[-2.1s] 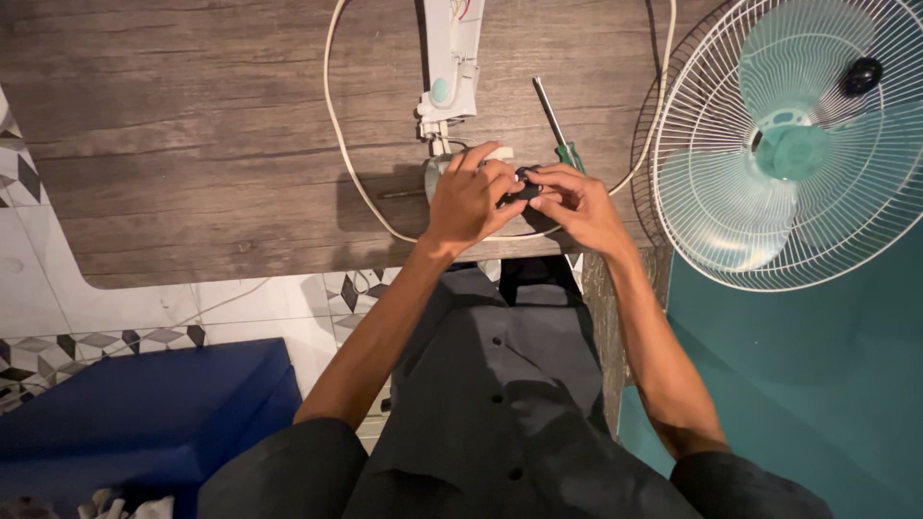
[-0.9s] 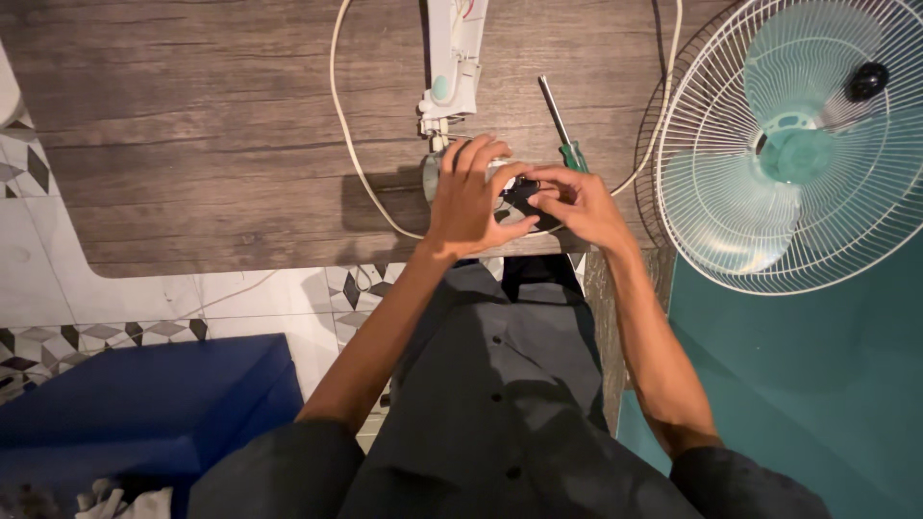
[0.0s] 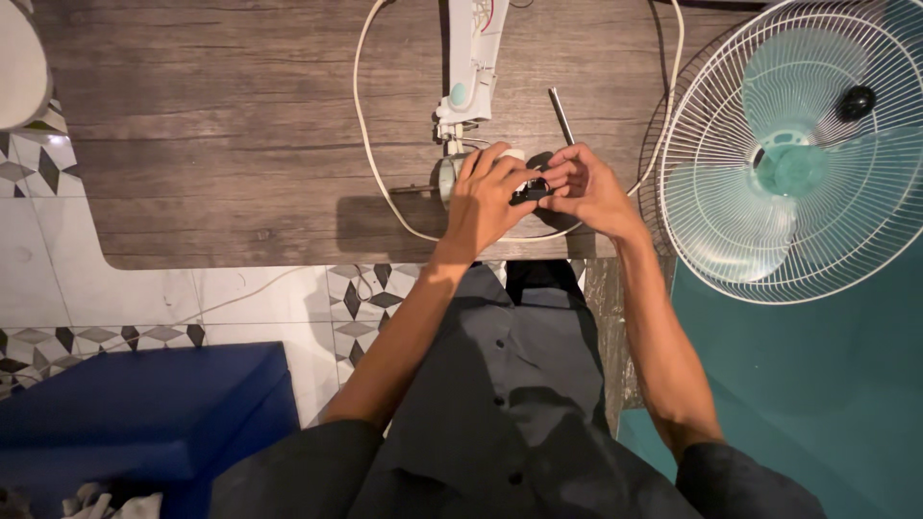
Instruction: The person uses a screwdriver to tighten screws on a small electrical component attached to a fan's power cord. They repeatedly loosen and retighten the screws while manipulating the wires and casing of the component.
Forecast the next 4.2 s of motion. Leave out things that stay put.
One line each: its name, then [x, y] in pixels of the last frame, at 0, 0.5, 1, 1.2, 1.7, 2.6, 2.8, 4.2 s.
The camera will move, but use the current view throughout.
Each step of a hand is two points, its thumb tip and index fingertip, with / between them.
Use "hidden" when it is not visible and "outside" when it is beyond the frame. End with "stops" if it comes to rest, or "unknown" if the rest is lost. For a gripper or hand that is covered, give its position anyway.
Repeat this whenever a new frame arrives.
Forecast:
green-handled screwdriver: [570, 140] [570, 140] [570, 140] [573, 146] [596, 158] [627, 170] [607, 164] [547, 154]
small black capacitor with wires: [529, 192] [527, 191] [533, 187] [532, 189] [530, 189] [528, 188] [530, 186] [523, 174]
left hand: [531, 204]/[534, 176] [536, 202]/[529, 176] [535, 203]/[524, 178] [528, 207]/[523, 180] [528, 209]/[523, 178] [527, 207]/[522, 176] [528, 206]/[525, 174] [520, 195]/[520, 163]
right hand: [545, 204]/[552, 166] [546, 204]/[547, 157] [551, 203]/[548, 157] [574, 167]/[583, 146] [612, 180]/[620, 160] [649, 200]/[638, 176] [583, 190]/[578, 194] [526, 179]/[529, 166]

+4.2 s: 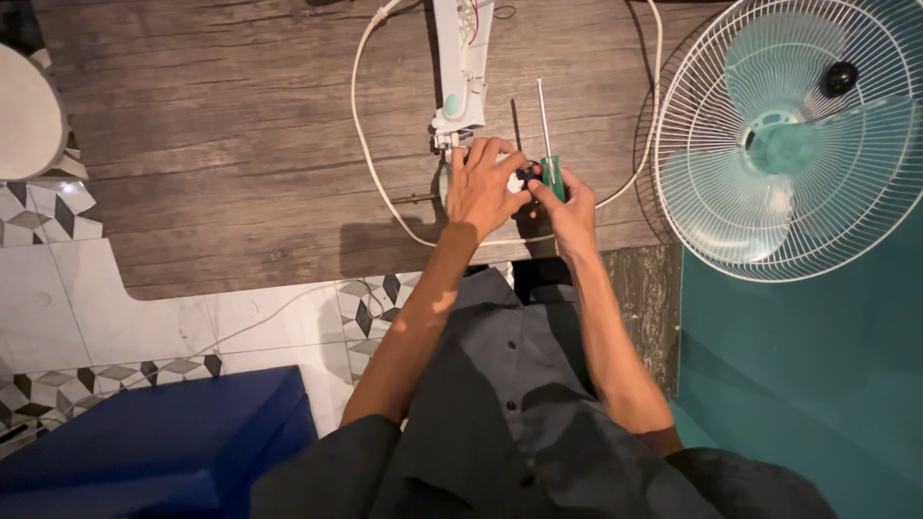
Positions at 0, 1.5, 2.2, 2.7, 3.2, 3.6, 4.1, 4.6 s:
green-handled screwdriver: [549, 154] [544, 167] [542, 172] [559, 168] [603, 194] [604, 187] [606, 186] [603, 180]
right hand: [531, 182]/[532, 170] [527, 195]/[533, 186] [529, 198]/[531, 185] [546, 194]/[547, 180] [622, 213]/[622, 188] [622, 203]/[626, 180] [624, 201]/[624, 177] [636, 184]/[631, 175]

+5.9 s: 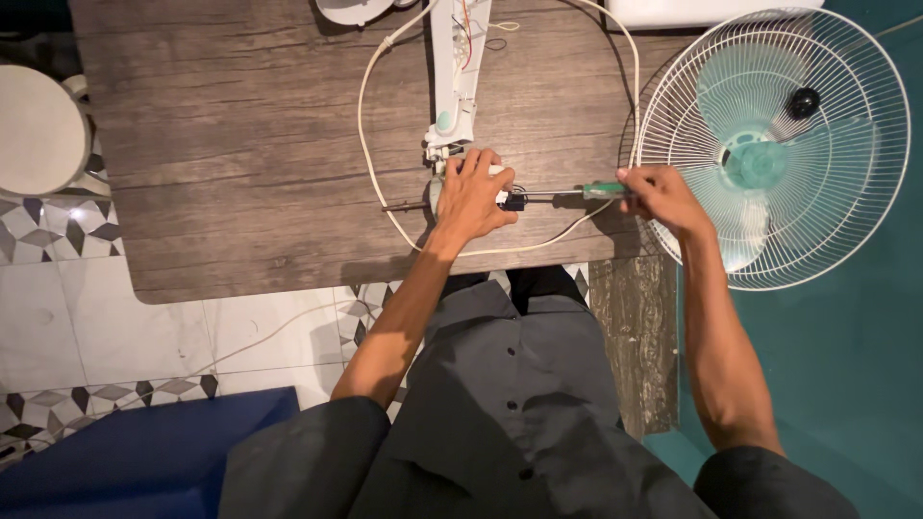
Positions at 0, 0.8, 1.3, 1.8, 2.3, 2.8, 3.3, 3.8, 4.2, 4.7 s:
right hand: [620, 181]/[622, 196] [619, 188]/[621, 176] [618, 184]/[619, 177] [616, 180]/[616, 180] [617, 184]/[620, 189] [617, 170]/[618, 177] [616, 183]/[618, 177] [618, 183]/[619, 167] [617, 183]/[626, 170] [619, 167]/[626, 171]

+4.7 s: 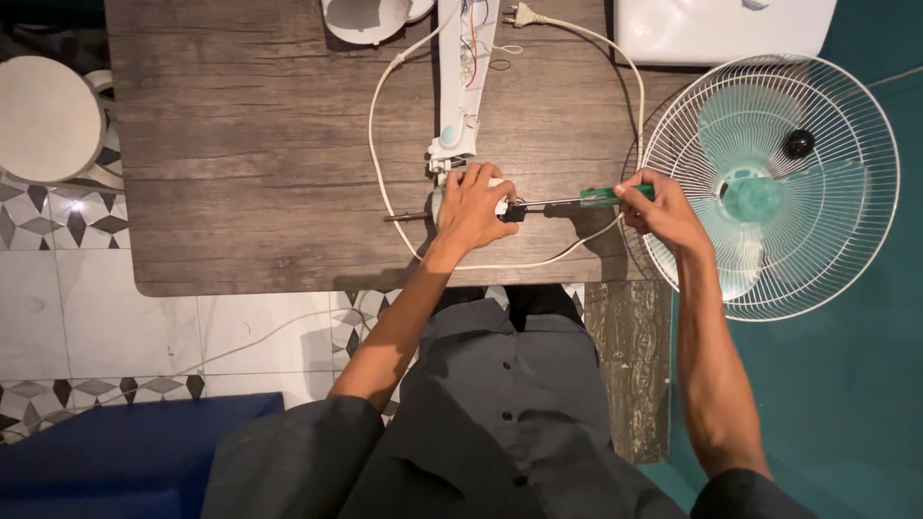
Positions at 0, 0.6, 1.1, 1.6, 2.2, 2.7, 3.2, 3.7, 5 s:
green-handled screwdriver: [584, 198] [578, 206] [578, 211] [576, 207] [576, 204] [573, 211] stops
right hand: [619, 190]/[626, 195] [611, 202]/[615, 201] [607, 205]/[610, 209] [607, 209]/[612, 199] [608, 206]/[615, 196] [604, 215]/[607, 211] [600, 213]/[600, 197] [595, 213]/[598, 198] [596, 206]/[602, 200]

